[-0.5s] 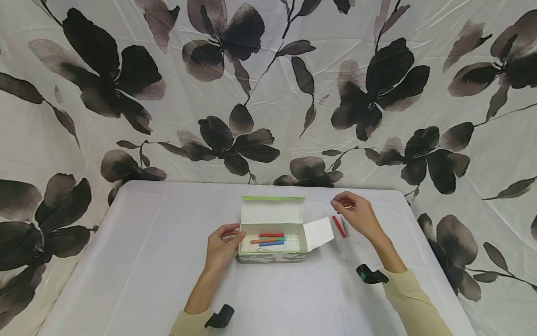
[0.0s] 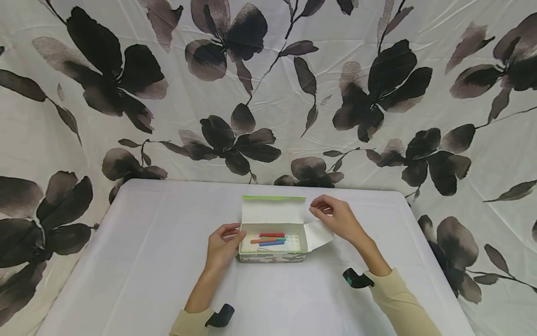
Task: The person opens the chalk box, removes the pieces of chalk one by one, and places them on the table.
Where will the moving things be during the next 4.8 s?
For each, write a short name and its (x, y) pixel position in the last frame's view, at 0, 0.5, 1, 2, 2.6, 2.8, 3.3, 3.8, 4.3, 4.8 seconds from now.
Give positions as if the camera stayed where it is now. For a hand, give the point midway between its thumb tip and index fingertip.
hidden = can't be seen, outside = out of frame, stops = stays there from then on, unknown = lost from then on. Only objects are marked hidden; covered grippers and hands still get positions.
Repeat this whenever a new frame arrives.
black chalk stick: hidden hidden hidden hidden (269, 250) (272, 248) (283, 238) (298, 222) (316, 214) (337, 210)
right hand: (302, 208) (283, 221) (269, 236) (264, 247) (263, 248) (263, 247) (270, 234) (286, 219) (306, 208) (328, 205)

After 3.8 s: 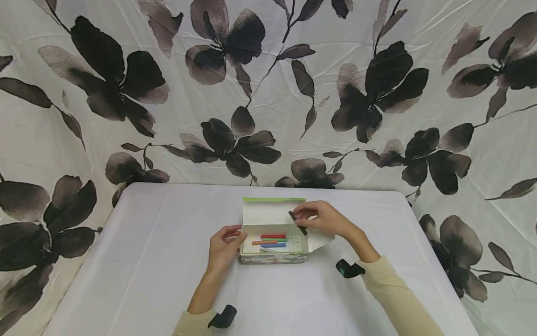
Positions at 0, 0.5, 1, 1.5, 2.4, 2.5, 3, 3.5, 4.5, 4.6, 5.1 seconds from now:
black chalk stick: (298, 222) (315, 214) (336, 210) (347, 215) (355, 225) stops
right hand: (287, 219) (307, 209) (328, 205) (339, 211) (346, 220) (345, 221) (346, 216) (340, 208) (303, 209) (299, 213) (280, 227)

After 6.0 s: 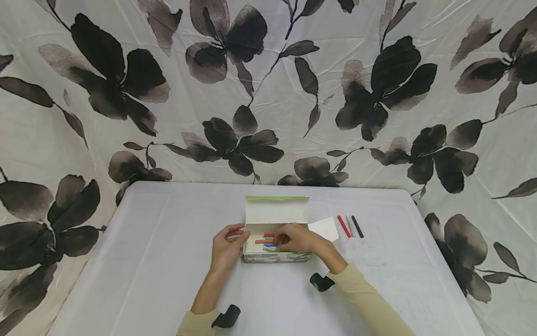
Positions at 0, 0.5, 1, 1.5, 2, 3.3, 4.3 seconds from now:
white chalk stick: (273, 248) (273, 248) (274, 247) (281, 235) (296, 224) (343, 208) (363, 222)
right hand: (268, 247) (269, 248) (268, 248) (275, 235) (287, 223) (334, 207) (354, 219)

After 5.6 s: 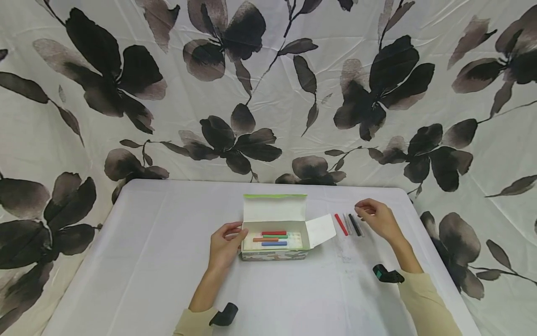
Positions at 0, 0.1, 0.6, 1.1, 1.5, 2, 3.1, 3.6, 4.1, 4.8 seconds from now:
blue chalk stick: (274, 244) (274, 244) (274, 244) (274, 244) (274, 244) (274, 244) (273, 245) (274, 241) (283, 229) (310, 206)
right hand: (347, 207) (345, 205) (323, 200) (298, 208) (285, 219) (274, 232) (269, 244) (270, 243) (279, 231) (305, 211)

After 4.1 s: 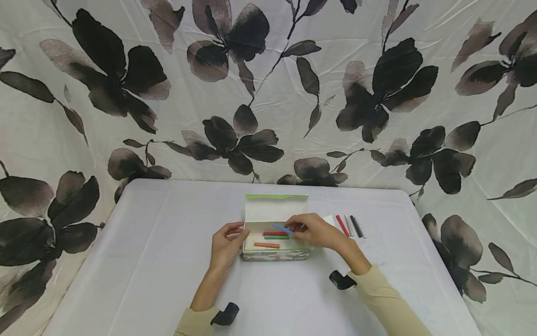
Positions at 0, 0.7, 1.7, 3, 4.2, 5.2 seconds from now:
blue chalk stick: (284, 230) (312, 207) (352, 207) (366, 227) stops
right hand: (281, 231) (307, 212) (344, 211) (360, 231) (349, 209) (308, 206)

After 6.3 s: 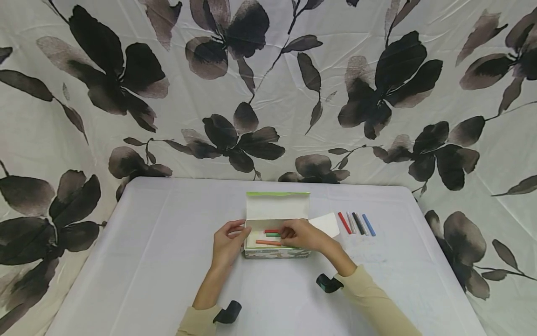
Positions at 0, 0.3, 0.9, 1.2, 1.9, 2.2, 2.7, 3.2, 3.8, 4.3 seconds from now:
blue chalk stick: hidden hidden hidden hidden hidden (291, 241) (298, 229) (312, 224) (337, 223) (352, 232)
right hand: (273, 238) (272, 241) (273, 245) (273, 246) (274, 243) (273, 234) (284, 217) (300, 210) (327, 208) (342, 217)

